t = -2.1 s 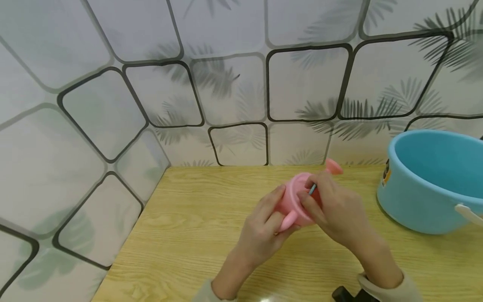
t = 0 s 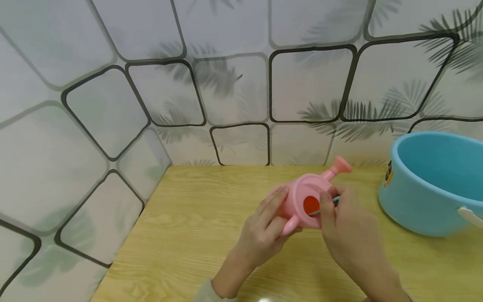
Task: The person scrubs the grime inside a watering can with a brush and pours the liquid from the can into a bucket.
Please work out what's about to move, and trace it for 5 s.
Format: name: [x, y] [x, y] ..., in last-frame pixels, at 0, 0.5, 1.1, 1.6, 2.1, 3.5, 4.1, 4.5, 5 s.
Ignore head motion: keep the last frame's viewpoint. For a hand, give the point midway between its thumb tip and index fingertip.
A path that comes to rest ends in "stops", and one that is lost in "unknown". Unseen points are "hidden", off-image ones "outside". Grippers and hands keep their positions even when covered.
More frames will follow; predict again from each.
pink watering can: [302, 200] [303, 199] [301, 198] [299, 197] [300, 198] [292, 195] stops
blue scrub brush: [313, 213] [316, 213] [312, 212] [314, 213] [321, 207] [306, 207] [310, 208] [308, 207] [307, 204]
left hand: [294, 227] [292, 227] [293, 226] [291, 224] [292, 226] [282, 219] stops
right hand: [327, 193] [334, 192] [330, 194] [336, 196] [316, 206] [314, 203] [318, 206] [315, 203] [311, 200]

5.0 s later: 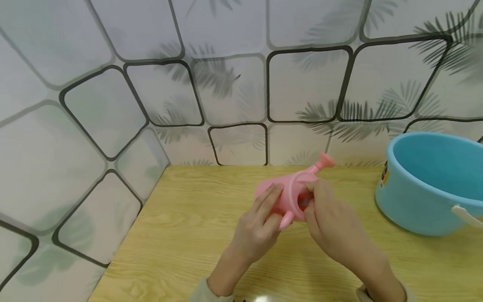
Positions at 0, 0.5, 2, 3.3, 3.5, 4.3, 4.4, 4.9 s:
pink watering can: [291, 195] [284, 190] stops
blue scrub brush: [304, 202] [299, 196] [297, 189] [298, 196] [298, 194] [295, 189] stops
left hand: [279, 217] [275, 213] [275, 212] [272, 211] [275, 213] [273, 210] [273, 211] [276, 212]

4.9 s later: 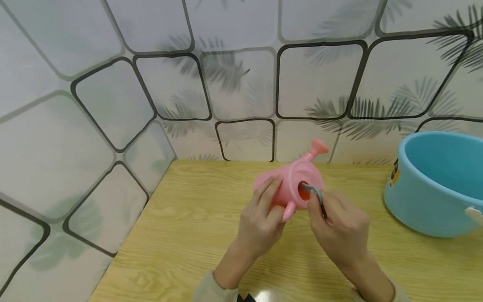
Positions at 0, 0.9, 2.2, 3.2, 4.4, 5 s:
pink watering can: [291, 185] [290, 186] [298, 191] [301, 195] [301, 195] [295, 190]
left hand: [284, 209] [283, 209] [286, 214] [287, 217] [288, 218] [283, 212]
right hand: [316, 200] [317, 196] [319, 192] [320, 190] [322, 189] [312, 191]

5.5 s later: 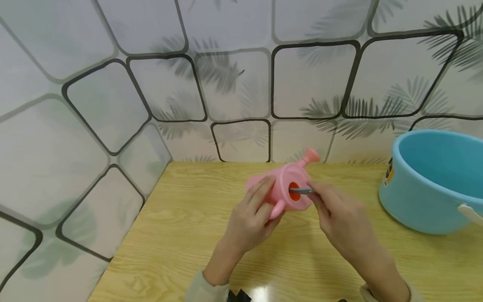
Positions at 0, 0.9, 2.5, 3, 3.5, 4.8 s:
pink watering can: [283, 188] [284, 186] [305, 194] [307, 195] [299, 193] [292, 189]
blue scrub brush: [295, 190] [299, 194] [315, 196] [313, 199] [306, 198] [301, 193]
left hand: [276, 210] [277, 212] [291, 220] [292, 222] [286, 219] [280, 214]
right hand: [304, 191] [315, 196] [339, 190] [330, 191] [324, 193] [323, 191]

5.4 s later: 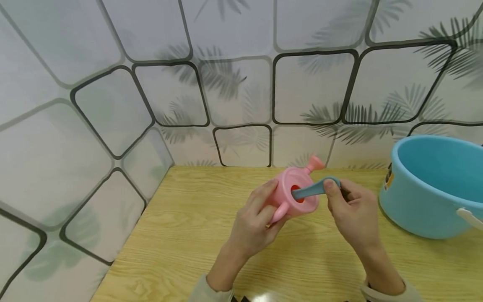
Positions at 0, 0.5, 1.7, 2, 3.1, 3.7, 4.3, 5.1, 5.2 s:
pink watering can: [293, 192] [292, 193] [288, 191] [288, 191] [278, 188] [277, 186] [267, 183] stops
blue scrub brush: [303, 193] [304, 191] [305, 188] [306, 187] [333, 182] [326, 175] [354, 149] [345, 181] [347, 183]
left hand: [281, 216] [281, 216] [276, 214] [274, 215] [267, 209] [265, 208] [263, 196] [259, 203] [259, 203]
right hand: [325, 190] [324, 190] [326, 190] [328, 187] [361, 183] [357, 175] [373, 169] [347, 187] [350, 190]

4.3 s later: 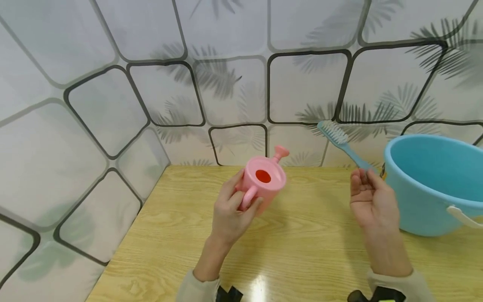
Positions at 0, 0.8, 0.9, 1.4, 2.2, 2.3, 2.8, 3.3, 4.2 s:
pink watering can: [261, 182] [260, 181] [260, 181] [261, 181] [261, 182] [262, 183] [261, 182] [261, 185] [280, 167]
blue scrub brush: [347, 148] [339, 180] [341, 182] [341, 190] [341, 191] [340, 192] [340, 195] stops
left hand: [257, 195] [254, 202] [254, 202] [254, 202] [254, 203] [254, 202] [253, 204] [255, 206] [271, 185]
right hand: [366, 168] [341, 186] [344, 189] [342, 196] [347, 203] [345, 206] [342, 217] [344, 219] [348, 212]

